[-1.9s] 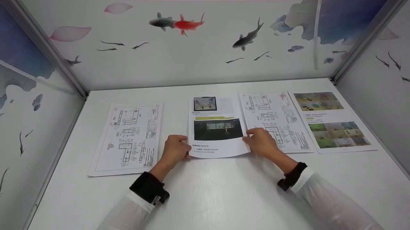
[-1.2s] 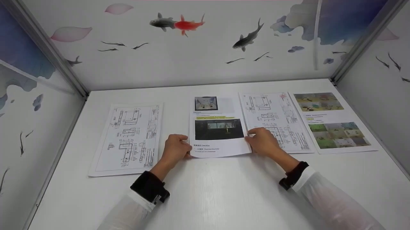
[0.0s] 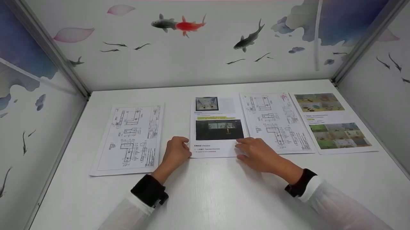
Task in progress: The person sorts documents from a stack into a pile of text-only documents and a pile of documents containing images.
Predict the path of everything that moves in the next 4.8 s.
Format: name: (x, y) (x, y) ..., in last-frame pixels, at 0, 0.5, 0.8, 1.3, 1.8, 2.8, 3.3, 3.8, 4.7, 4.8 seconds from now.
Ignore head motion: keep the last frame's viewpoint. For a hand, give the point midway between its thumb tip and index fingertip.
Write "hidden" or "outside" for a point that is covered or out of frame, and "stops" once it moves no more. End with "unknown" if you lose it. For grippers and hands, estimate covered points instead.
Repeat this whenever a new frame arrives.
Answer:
left hand: (193, 147) (189, 146) (172, 133) (130, 141) (121, 155) (122, 156) (122, 158) (122, 153) (101, 151) (100, 152)

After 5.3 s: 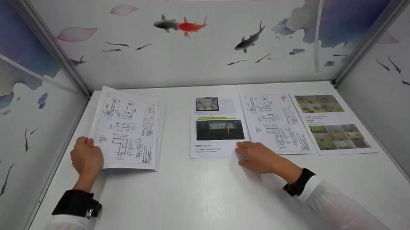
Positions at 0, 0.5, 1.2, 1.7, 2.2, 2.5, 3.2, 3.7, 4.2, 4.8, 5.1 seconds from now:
technical drawing sheets: (126, 130) (124, 115) (147, 103) (172, 106) (188, 114) (196, 107) (198, 107) (189, 103) (185, 100) (195, 101) (212, 93)
left hand: (97, 141) (93, 133) (114, 125) (131, 127) (146, 131) (152, 130) (175, 130) (174, 129) (185, 132) (189, 133) (186, 137)
right hand: (239, 157) (240, 156) (225, 138) (215, 120) (207, 121) (213, 118) (224, 112) (221, 118) (227, 122) (233, 121) (247, 114)

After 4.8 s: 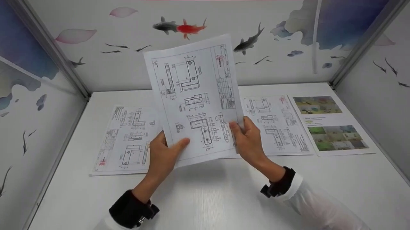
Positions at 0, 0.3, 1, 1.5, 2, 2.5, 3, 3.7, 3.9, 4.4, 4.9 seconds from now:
technical drawing sheets: (195, 102) (212, 95) (264, 81) (282, 85) (283, 97) (276, 111) (274, 116) (275, 121) (274, 121) (274, 124) (274, 124)
left hand: (189, 134) (186, 139) (140, 134) (118, 141) (117, 147) (116, 151) (118, 156) (117, 158) (117, 158) (120, 164) (117, 161)
right hand: (233, 123) (247, 116) (289, 106) (308, 107) (311, 114) (306, 123) (304, 128) (303, 130) (302, 129) (303, 128) (309, 128)

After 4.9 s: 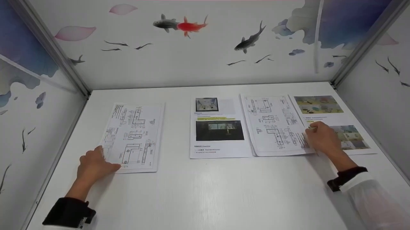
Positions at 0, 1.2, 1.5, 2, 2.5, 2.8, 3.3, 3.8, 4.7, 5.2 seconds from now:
technical drawing sheets: (129, 137) (129, 137) (129, 137) (129, 137) (127, 137) (123, 136) (119, 125) (117, 108) (177, 98) (209, 114)
left hand: (117, 160) (107, 160) (108, 162) (106, 161) (95, 153) (93, 150) (91, 144) (88, 134) (138, 125) (170, 131)
right hand: (310, 127) (291, 142) (291, 142) (291, 142) (292, 141) (292, 142) (291, 142) (290, 138) (242, 119) (235, 115)

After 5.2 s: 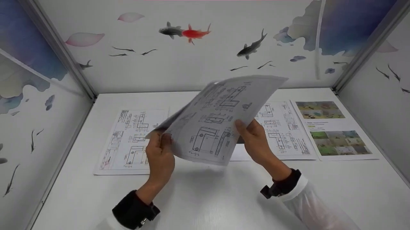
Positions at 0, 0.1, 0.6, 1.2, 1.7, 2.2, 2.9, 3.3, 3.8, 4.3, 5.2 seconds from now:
technical drawing sheets: (212, 118) (216, 116) (225, 110) (224, 107) (217, 102) (215, 103) (223, 101) (229, 96) (226, 99) (224, 98) (192, 102)
stack of technical drawing documents: (132, 140) (132, 140) (132, 140) (132, 140) (132, 140) (132, 140) (132, 140) (132, 140) (136, 136) (130, 150) (109, 161)
left hand: (174, 134) (177, 134) (186, 128) (197, 134) (193, 130) (194, 132) (187, 134) (172, 143) (160, 149) (154, 149) (137, 163)
right hand: (237, 119) (240, 118) (251, 115) (249, 115) (240, 125) (240, 125) (245, 122) (251, 120) (249, 120) (248, 118) (217, 118)

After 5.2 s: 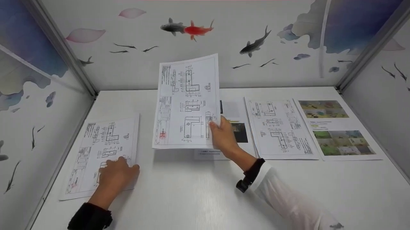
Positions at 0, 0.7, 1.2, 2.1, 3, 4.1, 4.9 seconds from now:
technical drawing sheets: (188, 104) (174, 119) (170, 124) (165, 124) stops
stack of technical drawing documents: (102, 155) (97, 161) (95, 162) (94, 164) stops
left hand: (134, 165) (130, 170) (130, 176) (129, 178) (127, 178) (84, 178) (76, 178)
right hand: (214, 120) (196, 126) (190, 130) (189, 131) (186, 131) unknown

